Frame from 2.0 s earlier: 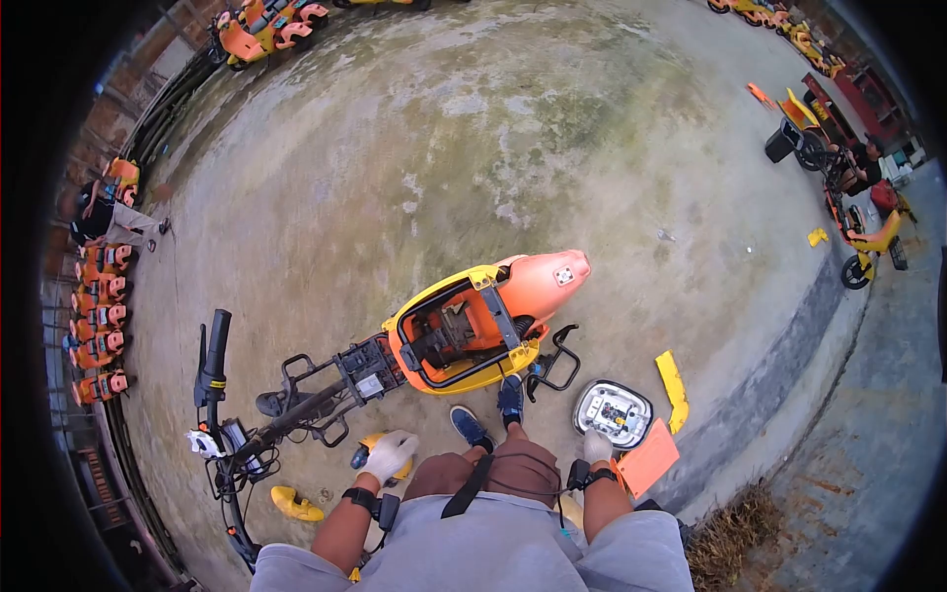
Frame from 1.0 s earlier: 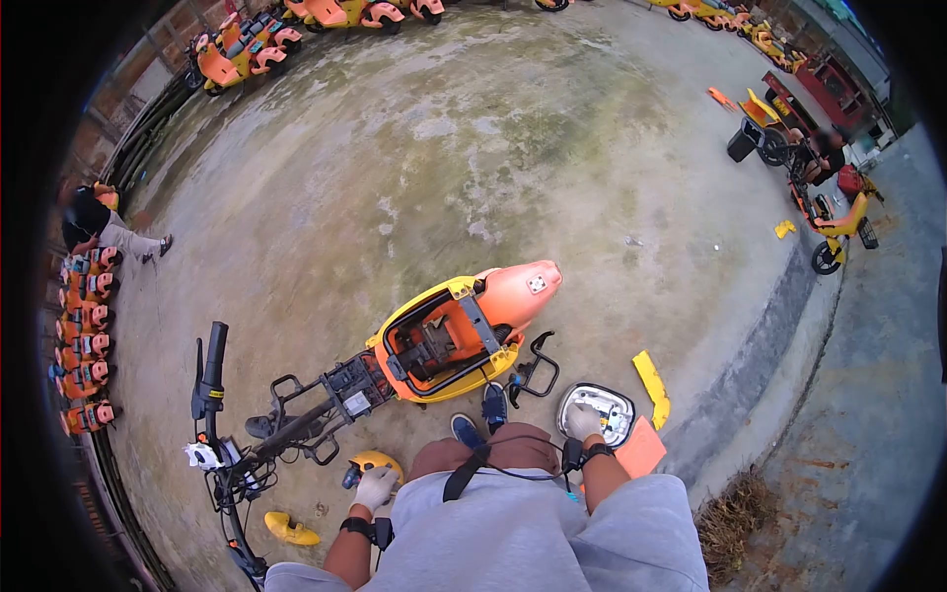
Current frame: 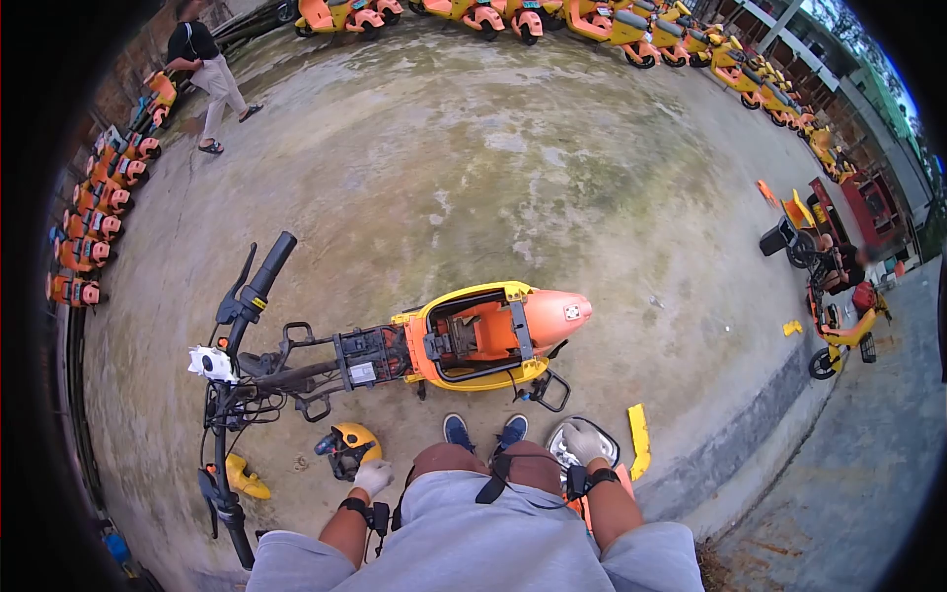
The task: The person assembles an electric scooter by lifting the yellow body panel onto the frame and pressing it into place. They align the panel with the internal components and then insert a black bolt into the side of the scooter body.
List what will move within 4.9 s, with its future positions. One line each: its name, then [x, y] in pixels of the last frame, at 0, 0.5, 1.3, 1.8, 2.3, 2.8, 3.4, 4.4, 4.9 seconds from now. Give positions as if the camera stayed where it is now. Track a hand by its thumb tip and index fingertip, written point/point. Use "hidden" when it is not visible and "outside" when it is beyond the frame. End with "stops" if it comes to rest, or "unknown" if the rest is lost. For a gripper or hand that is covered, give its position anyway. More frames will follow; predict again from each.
left hand: [389, 467]/[391, 474] [417, 466]/[417, 470] [418, 425]/[417, 422] [434, 313]/[421, 299] [418, 310]/[418, 300] [421, 318]/[421, 301] [422, 328]/[419, 304] [441, 375]/[431, 384] unknown
right hand: [568, 425]/[566, 426] [580, 429]/[572, 438] [563, 368]/[558, 372] [527, 287]/[533, 285] [509, 270]/[519, 270] [514, 291]/[526, 283] [530, 366]/[538, 357] [526, 372]/[536, 354] unknown

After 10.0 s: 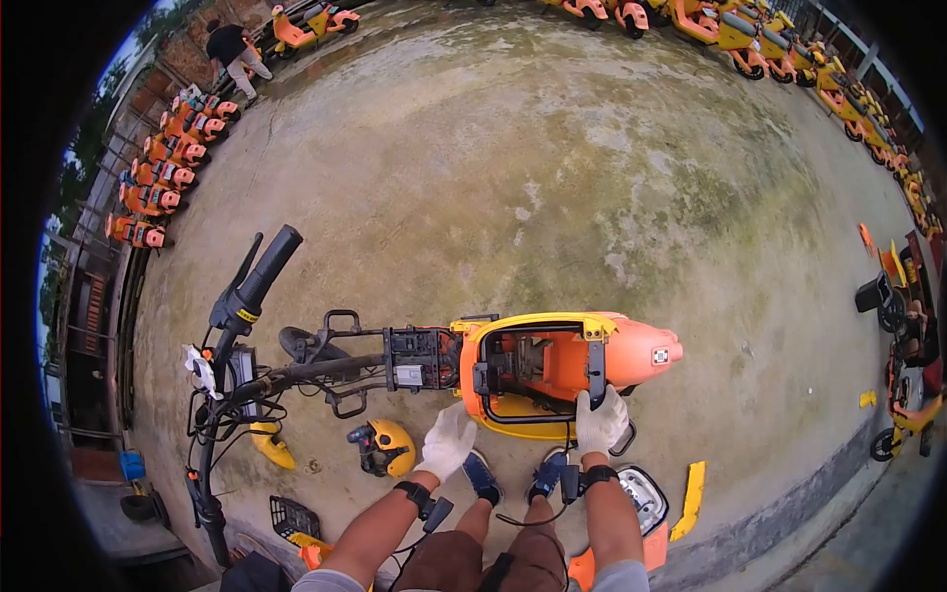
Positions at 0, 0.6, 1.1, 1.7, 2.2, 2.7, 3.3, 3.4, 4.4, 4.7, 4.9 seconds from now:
yellow and orange scooter body panel: [536, 373] [539, 366] [538, 364] [539, 363] [536, 360] [534, 365] [534, 369] [535, 367] [538, 363] [534, 369] [550, 347]
left hand: [469, 427]/[459, 407] [492, 373]/[463, 345] [493, 373]/[464, 344] [539, 326]/[538, 308] [510, 327]/[515, 310] [518, 424]/[529, 398] [520, 433]/[539, 401] [517, 426]/[537, 401] [530, 439]/[518, 423] [497, 460]/[497, 456] [453, 437]/[456, 435]
right hand: [586, 395]/[611, 388] [586, 361]/[601, 362] [589, 352]/[603, 351] [588, 351]/[605, 344] [588, 348]/[604, 342] [588, 351]/[604, 347] [589, 350]/[604, 351] [589, 351]/[603, 351] [641, 401]/[639, 386] [647, 400]/[646, 385] [644, 407]/[643, 393]

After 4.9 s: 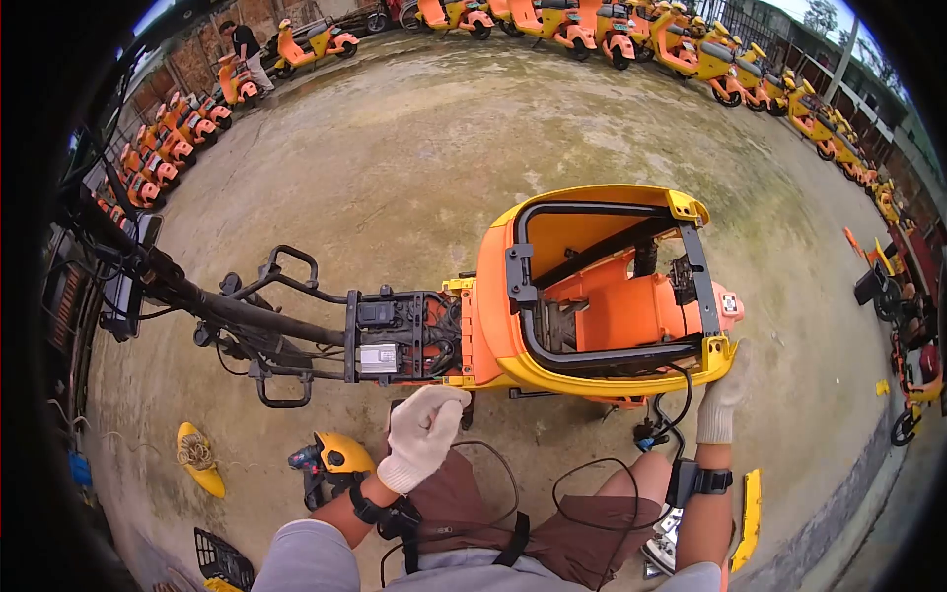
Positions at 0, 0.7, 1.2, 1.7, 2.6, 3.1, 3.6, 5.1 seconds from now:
left hand: [457, 411]/[463, 406] [237, 450]/[238, 439] [480, 466]/[504, 477] [471, 370]/[482, 389] [474, 370]/[506, 375] [479, 374]/[512, 376] [512, 389]/[508, 390] [506, 403]/[494, 405]
right hand: [743, 350]/[731, 337] [746, 344]/[731, 332] [746, 350]/[724, 333] [720, 453]/[707, 434] [611, 369]/[594, 362] [545, 387]/[545, 378] [604, 375]/[589, 364] [604, 360]/[584, 342]

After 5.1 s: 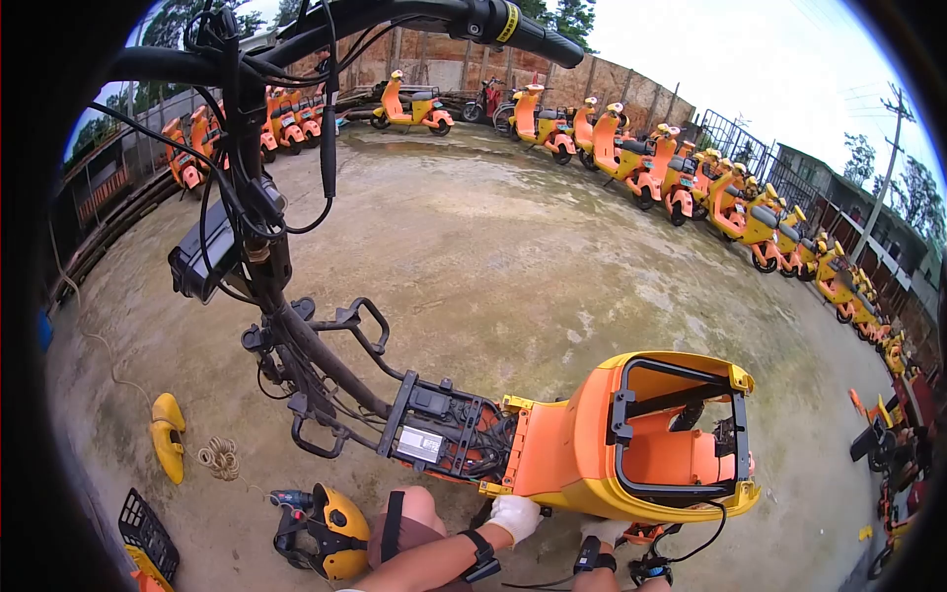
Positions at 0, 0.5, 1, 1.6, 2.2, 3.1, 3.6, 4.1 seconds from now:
yellow and orange scooter body panel: [644, 441] [651, 442] [637, 439] [612, 416] [596, 412] [609, 427] [678, 436] [667, 442]
left hand: [539, 518]/[524, 517] [546, 519]/[530, 518] [543, 519]/[523, 514] [539, 521]/[522, 509] [544, 522]/[524, 511] [623, 557]/[641, 544] [670, 524]/[705, 495] [683, 531]/[666, 512]
right hand: [633, 496]/[617, 478] [636, 509]/[626, 489] [624, 511]/[611, 500] [595, 501]/[578, 493] [590, 492]/[579, 477] [616, 516]/[610, 508] [676, 514]/[675, 504] [671, 512]/[675, 504]

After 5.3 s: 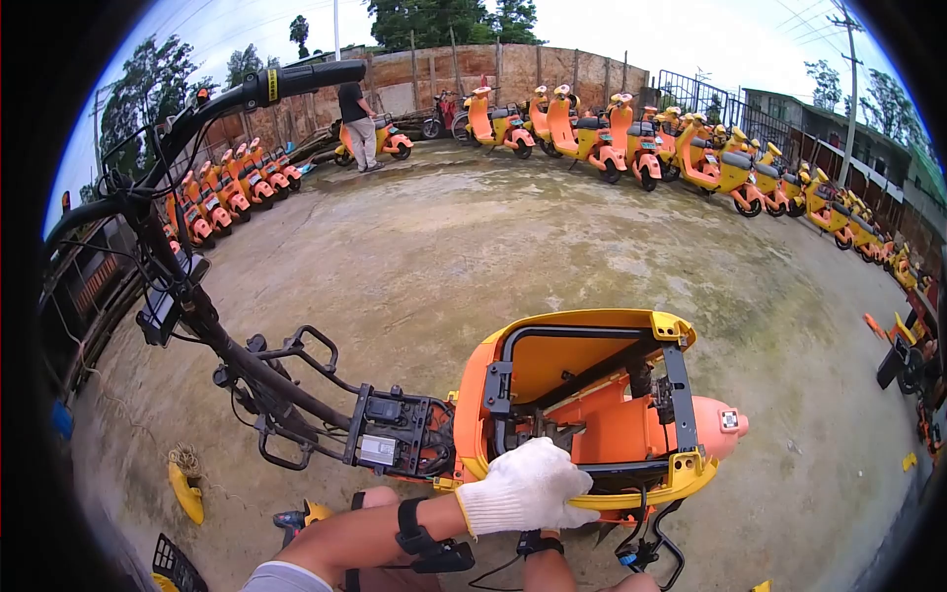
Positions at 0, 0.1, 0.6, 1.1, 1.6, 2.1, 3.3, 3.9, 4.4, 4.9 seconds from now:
left hand: [590, 520]/[563, 495] [590, 521]/[560, 498] [590, 513]/[557, 496] [581, 507]/[545, 489] [542, 518]/[520, 491] [531, 521]/[515, 492] [470, 509]/[459, 503] [472, 503]/[455, 498] [473, 500]/[454, 498] [471, 503]/[447, 496]
right hand: [574, 483]/[570, 476] [579, 482]/[574, 474] [585, 481]/[577, 472] [590, 487]/[580, 477] [566, 494]/[562, 482] [613, 498]/[611, 502] [593, 509]/[579, 511] [574, 516]/[582, 511] [568, 510]/[557, 506] [566, 517]/[572, 508]

